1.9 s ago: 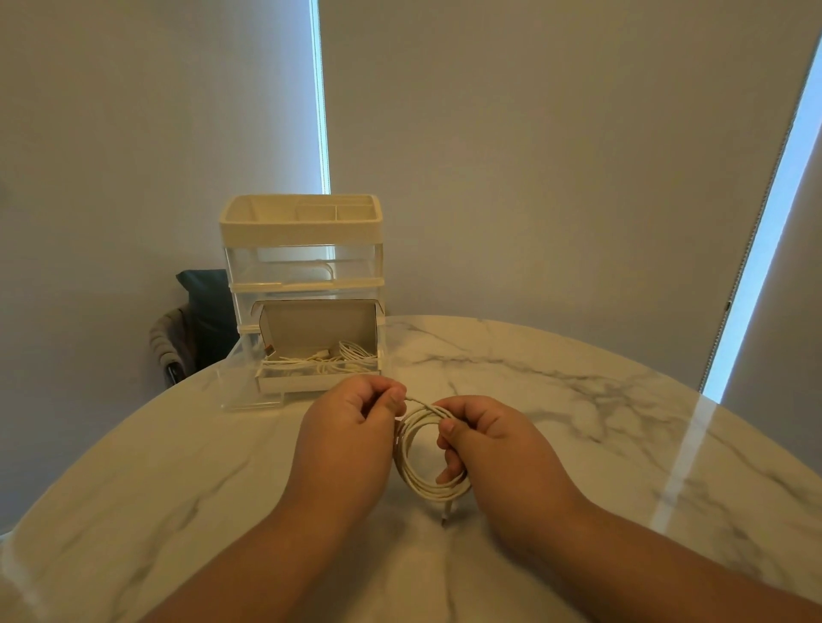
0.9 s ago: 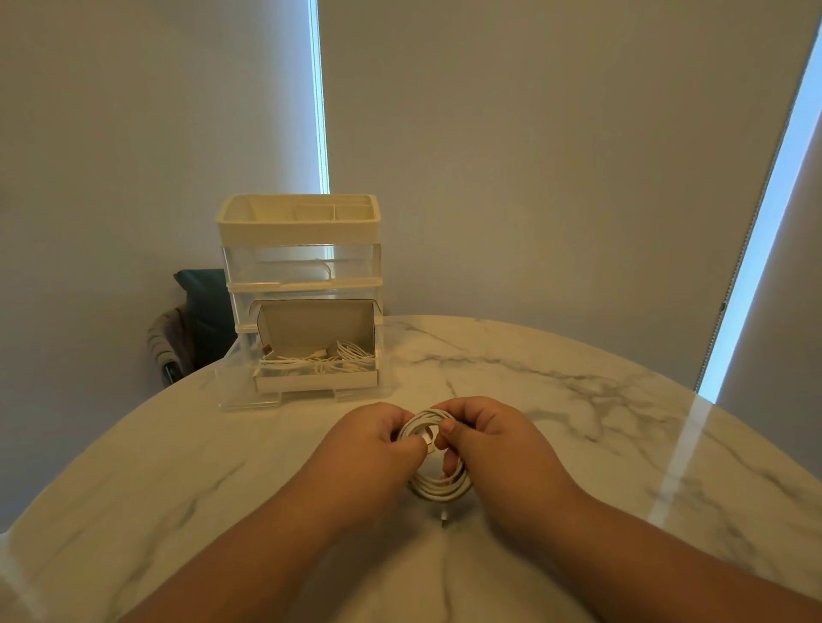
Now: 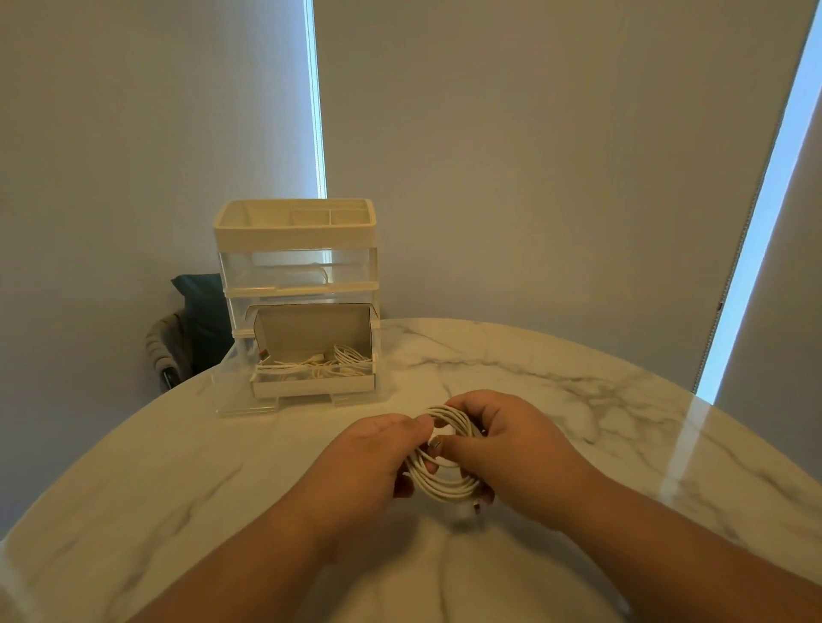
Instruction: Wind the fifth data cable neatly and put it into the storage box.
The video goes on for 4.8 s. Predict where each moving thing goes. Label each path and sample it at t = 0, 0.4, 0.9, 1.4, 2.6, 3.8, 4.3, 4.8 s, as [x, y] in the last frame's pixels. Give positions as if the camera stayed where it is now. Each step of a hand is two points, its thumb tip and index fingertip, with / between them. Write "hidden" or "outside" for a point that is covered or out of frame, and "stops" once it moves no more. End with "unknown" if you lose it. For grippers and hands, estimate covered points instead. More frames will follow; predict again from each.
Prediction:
coiled white data cable: [444, 455] [447, 451] [444, 449] [442, 454] [437, 458] [430, 456] [429, 457] [410, 442]
left hand: [431, 415]/[442, 451] [429, 447]/[439, 448] [429, 461]/[440, 463] [421, 457]/[425, 466] [417, 419]/[426, 426] [415, 421]/[430, 428] [422, 440]/[416, 446] [390, 395]/[403, 428]
right hand: [433, 438]/[429, 428] [442, 424]/[431, 422] [441, 424]/[429, 416] [442, 425]/[428, 426] [430, 424]/[421, 413] [429, 426]/[421, 443] [436, 427]/[430, 403] [407, 481]/[398, 481]

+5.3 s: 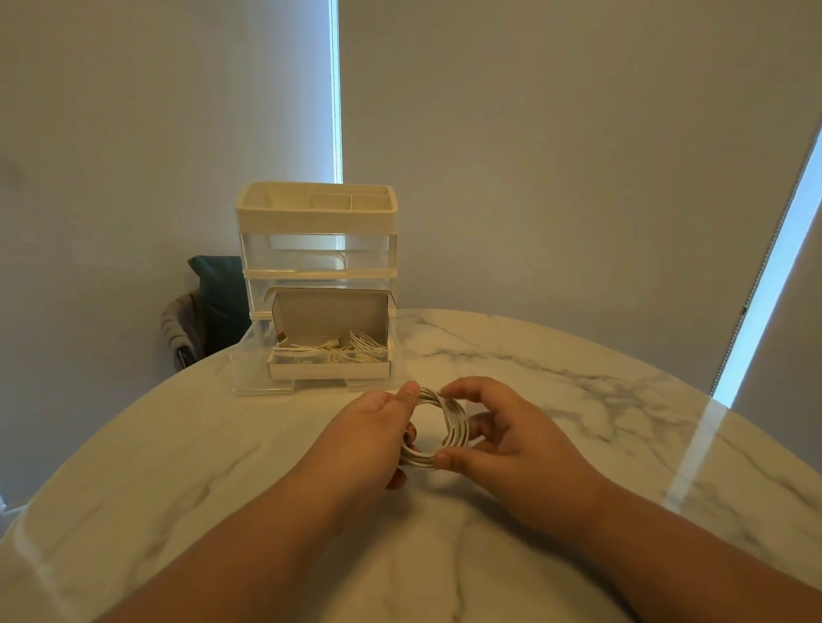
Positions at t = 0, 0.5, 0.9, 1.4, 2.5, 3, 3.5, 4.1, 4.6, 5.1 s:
coiled white data cable: [432, 428] [433, 432] [437, 439] [438, 432] [443, 426] [445, 426] [438, 406] [431, 416] [427, 419] [432, 415]
left hand: [410, 374]/[420, 411] [421, 408]/[426, 429] [426, 452]/[424, 446] [441, 447]/[424, 432] [431, 448]/[433, 428] [433, 437]/[446, 432] [430, 407]/[439, 409] [421, 429]/[435, 425] [416, 443]/[429, 426] [425, 421]/[433, 413]
right hand: [430, 462]/[435, 395] [442, 446]/[445, 411] [456, 445]/[449, 411] [454, 435]/[446, 400] [458, 422]/[451, 389] [461, 419]/[452, 390] [456, 426]/[447, 422] [436, 456]/[438, 458] [433, 460]/[429, 461] [436, 449]/[435, 448]

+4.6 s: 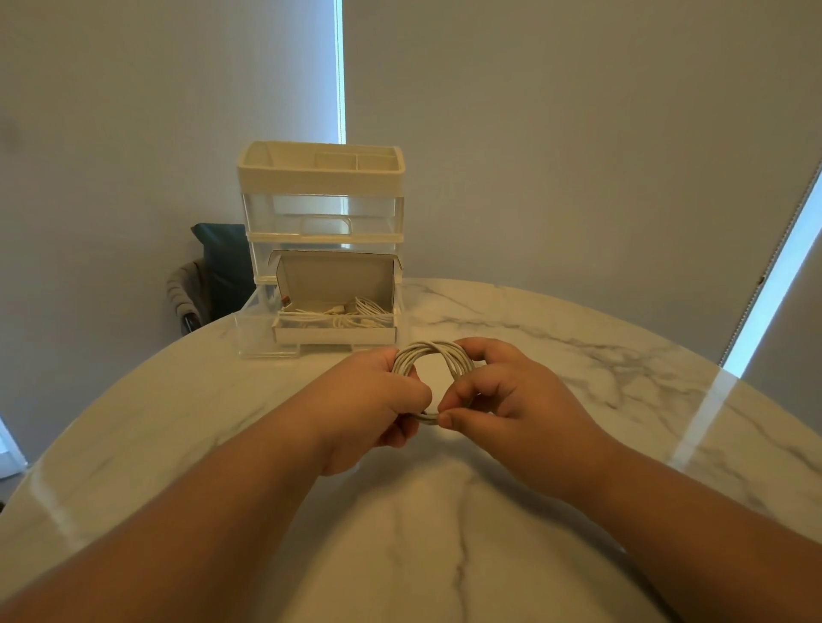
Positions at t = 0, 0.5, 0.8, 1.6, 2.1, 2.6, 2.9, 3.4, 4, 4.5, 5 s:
coiled white data cable: [433, 380] [440, 375] [438, 370] [452, 405] [442, 404] [456, 376] [451, 374] [401, 339] [309, 270] [320, 292] [317, 293]
left hand: [422, 403]/[435, 388] [431, 382]/[440, 375] [425, 368]/[431, 374] [445, 392]/[439, 400] [421, 378]/[427, 383] [421, 364]/[422, 370] [411, 372]/[408, 364] [384, 336]/[394, 345] [307, 274]/[306, 276] [309, 304]/[303, 290] [308, 311]/[309, 311]
right hand: [439, 420]/[435, 420] [442, 409]/[442, 406] [442, 397]/[439, 367] [469, 405]/[451, 374] [445, 413]/[445, 359] [444, 428]/[456, 343] [433, 427]/[455, 345] [421, 389]/[428, 359] [324, 293]/[334, 283] [340, 303]/[347, 308] [337, 311]/[336, 318]

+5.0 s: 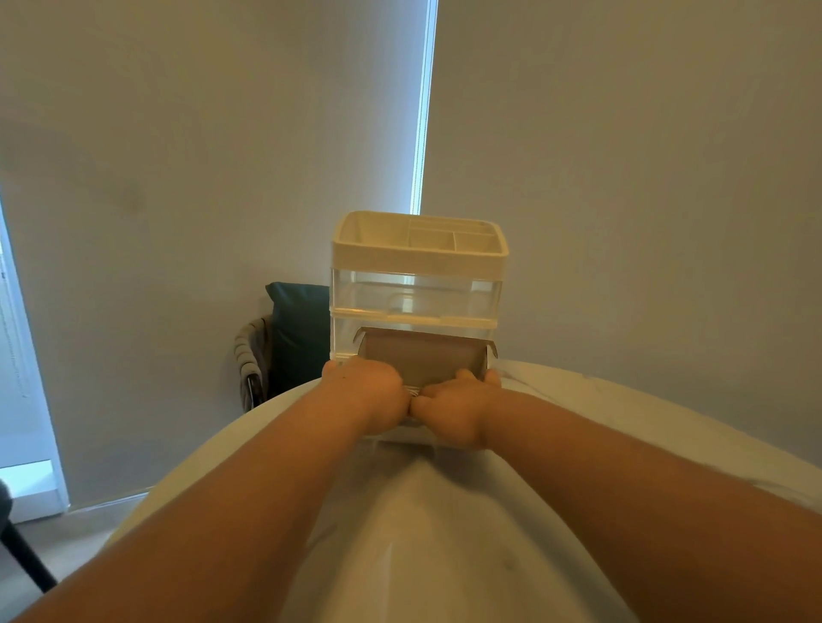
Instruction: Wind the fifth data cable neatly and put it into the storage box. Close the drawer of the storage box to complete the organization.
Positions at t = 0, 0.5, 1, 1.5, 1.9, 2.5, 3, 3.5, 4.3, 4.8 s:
white cardboard box with hinged lid: [423, 378] [423, 378] [428, 379] [423, 385] [423, 393] [418, 399] [416, 405] [414, 404] [409, 404] [405, 402]
left hand: [385, 398]/[385, 396] [394, 416]/[393, 406] [397, 361]/[381, 364] [374, 349]/[378, 329] [386, 383]/[375, 367] [395, 391]/[379, 360] [383, 397]/[373, 386] [369, 381]/[370, 379] [361, 385]/[364, 368] [354, 373]/[355, 360]
right hand: [421, 404]/[415, 409] [408, 415]/[417, 423] [486, 354]/[494, 351] [489, 358]/[483, 331] [455, 383]/[462, 373] [454, 387]/[461, 364] [445, 394]/[448, 393] [474, 395]/[457, 374] [468, 397]/[448, 385] [461, 398]/[443, 382]

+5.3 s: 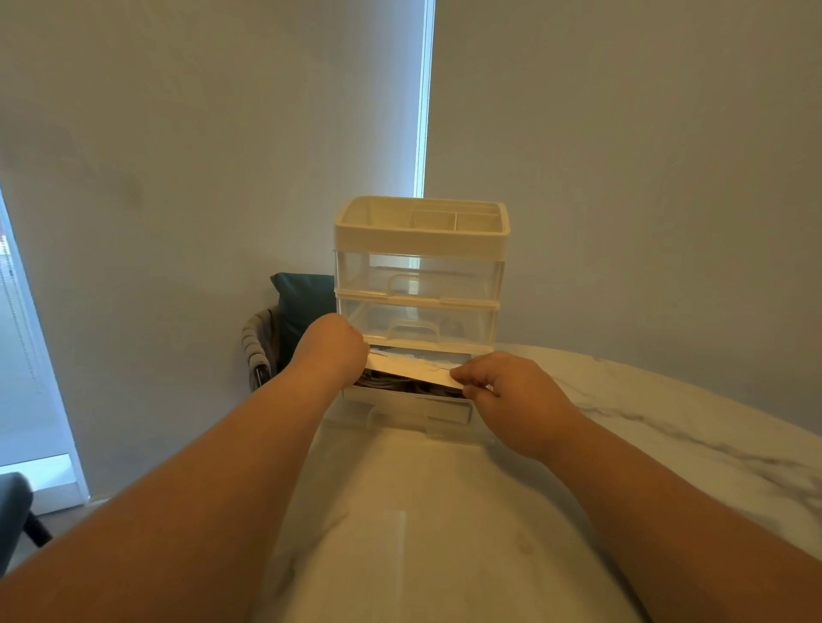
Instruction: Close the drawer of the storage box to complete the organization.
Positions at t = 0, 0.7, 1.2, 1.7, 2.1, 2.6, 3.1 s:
white cardboard box with hinged lid: [408, 387] [415, 387] [415, 387] [415, 390] [415, 389] [428, 387] [428, 385]
left hand: [357, 344]/[356, 348] [360, 374]/[363, 349] [360, 376]/[358, 349] [379, 367]/[367, 374] [387, 374]/[372, 364] [420, 367]/[407, 372] [419, 374]/[405, 375]
right hand: [470, 382]/[449, 368] [471, 377]/[450, 364] [469, 376]/[451, 361] [471, 380]/[455, 378] [468, 376]/[452, 373] [434, 382]/[462, 410] [434, 385]/[464, 410]

